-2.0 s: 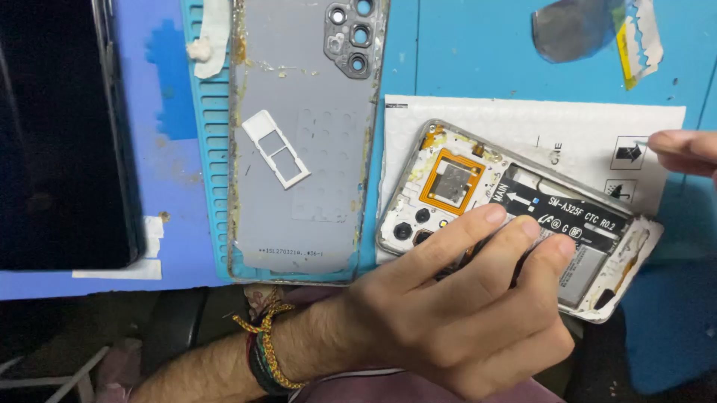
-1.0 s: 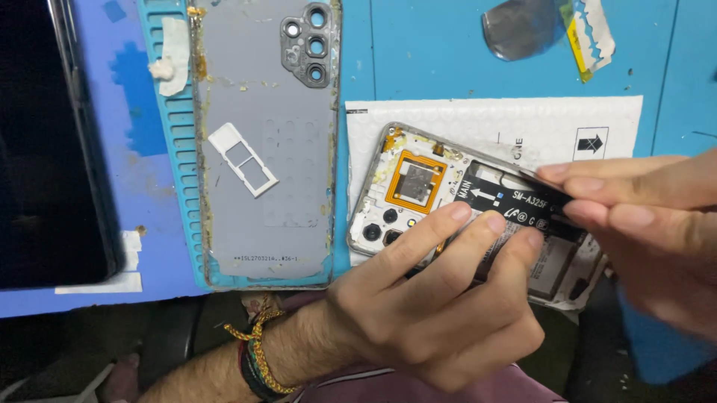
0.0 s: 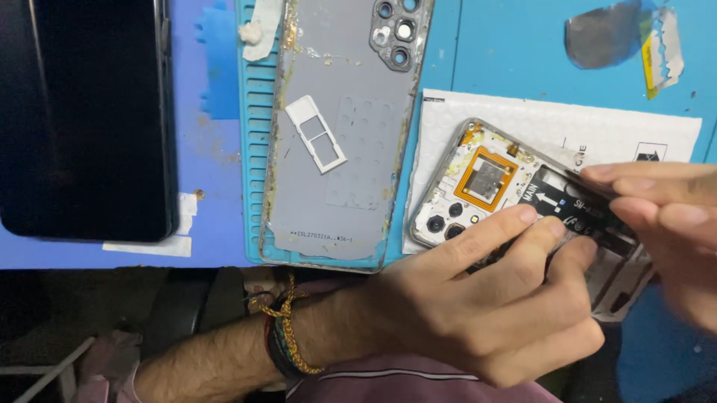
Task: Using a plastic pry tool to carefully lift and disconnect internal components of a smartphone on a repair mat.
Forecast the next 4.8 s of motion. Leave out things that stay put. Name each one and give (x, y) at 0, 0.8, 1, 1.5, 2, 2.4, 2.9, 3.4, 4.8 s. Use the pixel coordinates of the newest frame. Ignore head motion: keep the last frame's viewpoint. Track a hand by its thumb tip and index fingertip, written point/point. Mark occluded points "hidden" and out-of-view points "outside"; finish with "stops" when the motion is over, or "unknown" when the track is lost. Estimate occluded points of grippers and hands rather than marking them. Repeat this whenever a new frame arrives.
opened smartphone with exposed battery: (536, 213) (523, 206) (519, 207) (512, 206) (527, 213) (530, 215) (525, 209) (522, 210) (515, 209)
flat metal pry tool: (605, 191) (567, 158) (541, 146) (533, 140) (653, 185) (592, 171) (573, 172) stops
left hand: (589, 279)/(565, 286) (565, 296)/(557, 295) (567, 292)/(556, 291) (551, 286)/(544, 295) (592, 255)/(551, 291) (587, 263)/(558, 286) (580, 281)/(552, 296) (570, 273)/(547, 290) (568, 280)/(545, 296)
right hand: (633, 213)/(661, 205) (616, 151)/(606, 141) (572, 144)/(561, 149) (555, 140)/(547, 147) (661, 186)/(659, 189) (650, 168)/(608, 164) (635, 165)/(589, 168) (642, 165)/(603, 167) (633, 173)/(601, 172)

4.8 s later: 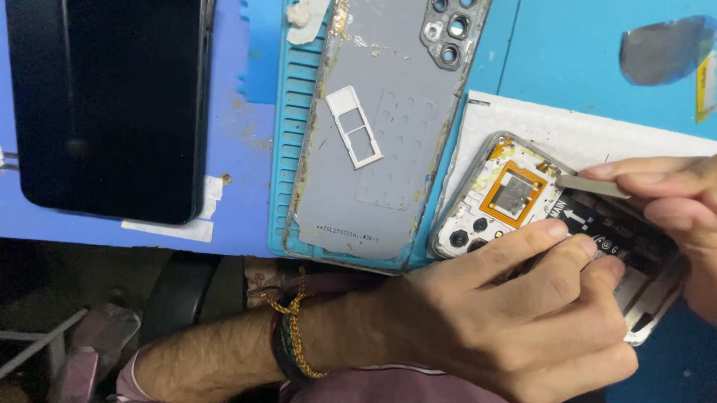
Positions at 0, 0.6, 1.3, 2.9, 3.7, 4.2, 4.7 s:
opened smartphone with exposed battery: (562, 224) (561, 224) (560, 227) (593, 248) (593, 237) (590, 224) (626, 223)
flat metal pry tool: (599, 187) (594, 187) (606, 170) outside hidden hidden (671, 238)
left hand: (620, 302)/(585, 315) (622, 293)/(587, 310) (618, 304)/(586, 315) (648, 325)/(607, 328) (642, 304)/(604, 318) (635, 328)/(625, 288) (516, 295)/(581, 118)
right hand: (668, 198)/(633, 193) (664, 213)/(623, 193) (667, 185)/(646, 173) (705, 142)/(674, 147) unknown

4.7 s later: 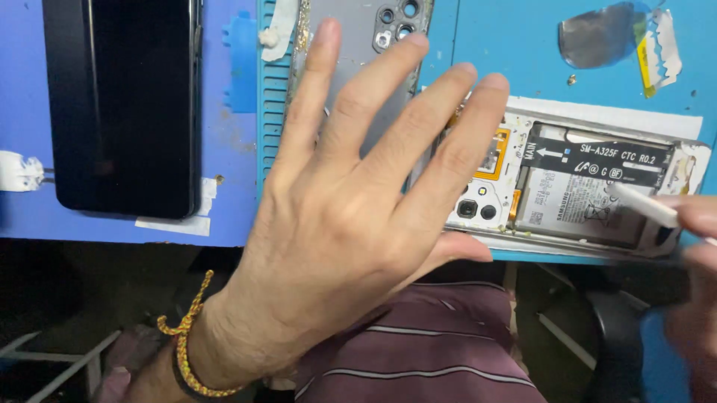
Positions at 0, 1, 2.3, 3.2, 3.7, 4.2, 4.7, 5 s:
opened smartphone with exposed battery: (560, 181) (555, 169) stops
flat metal pry tool: (652, 208) (578, 214) (579, 208) (576, 211) (589, 202) (582, 205) (576, 202) (576, 204)
left hand: (486, 266)/(492, 87) (518, 254)/(470, 100) (511, 264)/(462, 98) (505, 264)/(462, 96) (505, 263)/(463, 101) (507, 261)/(465, 98) (504, 264)/(464, 102) (504, 267)/(464, 98)
right hand: (715, 244)/(682, 217) (629, 237)/(616, 230) (622, 231)/(608, 217) (618, 236)/(603, 218) (655, 223)/(625, 211) (640, 222)/(615, 211) (634, 218)/(612, 208) (629, 216)/(611, 212)

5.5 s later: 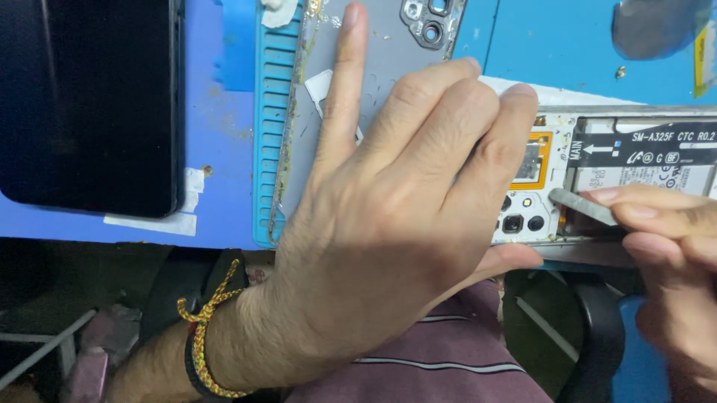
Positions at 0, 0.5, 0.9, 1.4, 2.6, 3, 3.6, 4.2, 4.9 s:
flat metal pry tool: (594, 209) (598, 210) (609, 211) (593, 203) (598, 193) (599, 191) (596, 186) (603, 173) (599, 184)
left hand: (530, 270)/(514, 88) (527, 282)/(515, 92) (520, 279)/(511, 94) (535, 258)/(516, 91) (519, 271)/(523, 93) (520, 272)/(520, 95) (519, 269)/(526, 92) stops
right hand: (650, 230)/(628, 218) (658, 231)/(631, 217) (673, 235)/(642, 225) (648, 266)/(610, 205) (644, 235)/(682, 248) (646, 219)/(647, 219) (642, 220)/(678, 238) (645, 213)/(693, 225) (641, 218)/(678, 229)

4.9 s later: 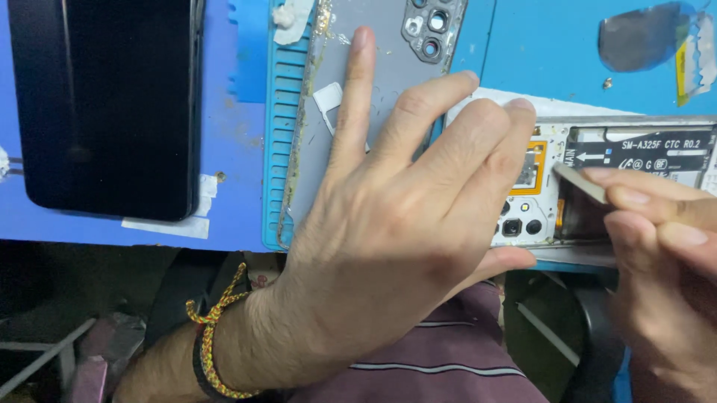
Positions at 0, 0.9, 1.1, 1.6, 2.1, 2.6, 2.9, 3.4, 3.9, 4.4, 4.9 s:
opened smartphone with exposed battery: (594, 182) (597, 188) (596, 188) (597, 186) (596, 187) (599, 187) (602, 187) (609, 186) (622, 184) (615, 185) (616, 186)
flat metal pry tool: (590, 188) (590, 168) (591, 168) (593, 167) (591, 172) (587, 169) (585, 182) (582, 182) (585, 187) (577, 188) (586, 186)
left hand: (515, 269)/(520, 103) (517, 266)/(521, 105) (516, 268)/(521, 105) (518, 272)/(524, 104) (517, 270)/(524, 104) (520, 266)/(526, 104) (523, 264)/(532, 105) (529, 265)/(536, 105) (532, 267)/(550, 104) (528, 266)/(549, 106) (531, 264)/(542, 104)
right hand: (631, 221)/(665, 230) (620, 188)/(616, 195) (629, 193)/(639, 210) (632, 186)/(635, 209) (626, 195)/(619, 192) (619, 187)/(612, 182) (619, 195)/(607, 199) (611, 201)/(594, 200) (622, 215)/(642, 245) (609, 207)/(590, 202) (618, 202)/(600, 203)

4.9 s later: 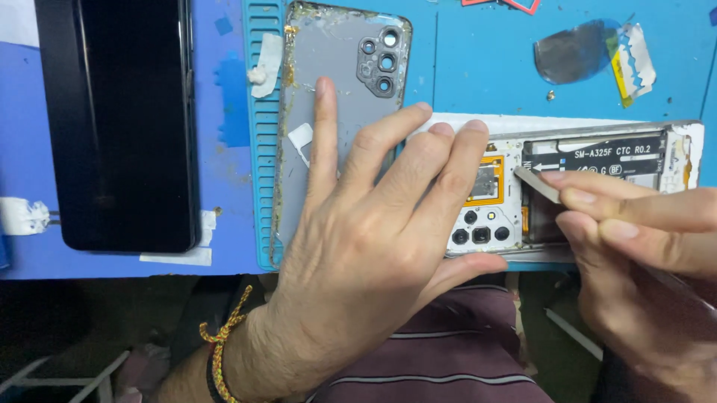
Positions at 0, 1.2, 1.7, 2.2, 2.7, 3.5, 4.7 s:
opened smartphone with exposed battery: (555, 190) (552, 193) (553, 192) (552, 192) (553, 191) (559, 191) (563, 223)
flat metal pry tool: (548, 190) (544, 172) (543, 169) (535, 161) (534, 161) (545, 177) (662, 187)
left hand: (500, 268)/(473, 127) (496, 266)/(475, 127) (497, 267)/(473, 127) (495, 267)/(474, 125) (495, 266)/(474, 123) (501, 266)/(477, 123) (510, 313)/(520, 145)
right hand: (577, 202)/(564, 205) (564, 191)/(568, 212) (566, 183)/(565, 197) (555, 184)/(583, 204) (555, 180)/(578, 198) (567, 189)/(575, 214) outside/(682, 187)

